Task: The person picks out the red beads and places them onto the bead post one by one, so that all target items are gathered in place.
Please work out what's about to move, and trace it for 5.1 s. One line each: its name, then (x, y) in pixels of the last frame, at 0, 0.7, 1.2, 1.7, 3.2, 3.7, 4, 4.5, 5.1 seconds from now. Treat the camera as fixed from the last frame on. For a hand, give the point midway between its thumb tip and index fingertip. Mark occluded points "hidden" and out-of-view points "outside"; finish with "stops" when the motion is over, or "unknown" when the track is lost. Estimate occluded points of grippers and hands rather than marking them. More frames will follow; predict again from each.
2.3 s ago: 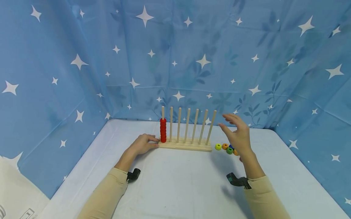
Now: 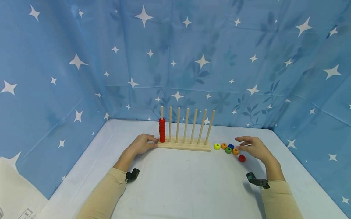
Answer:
red wooden bead: (242, 158) (242, 158) (241, 158) (241, 158) (231, 135) (228, 126) (224, 122) (219, 120) (211, 119)
right hand: (239, 144) (240, 153) (241, 158) (241, 160) (233, 135) (229, 126) (226, 123) (221, 120) (211, 120)

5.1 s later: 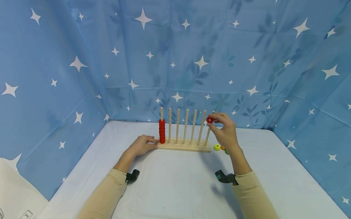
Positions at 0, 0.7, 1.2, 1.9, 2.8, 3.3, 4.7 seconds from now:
red wooden bead: (210, 120) (199, 119) (194, 118) (185, 117) (173, 109) (166, 107) (162, 107)
right hand: (211, 120) (201, 120) (195, 119) (187, 117) (174, 110) (167, 107) (162, 107)

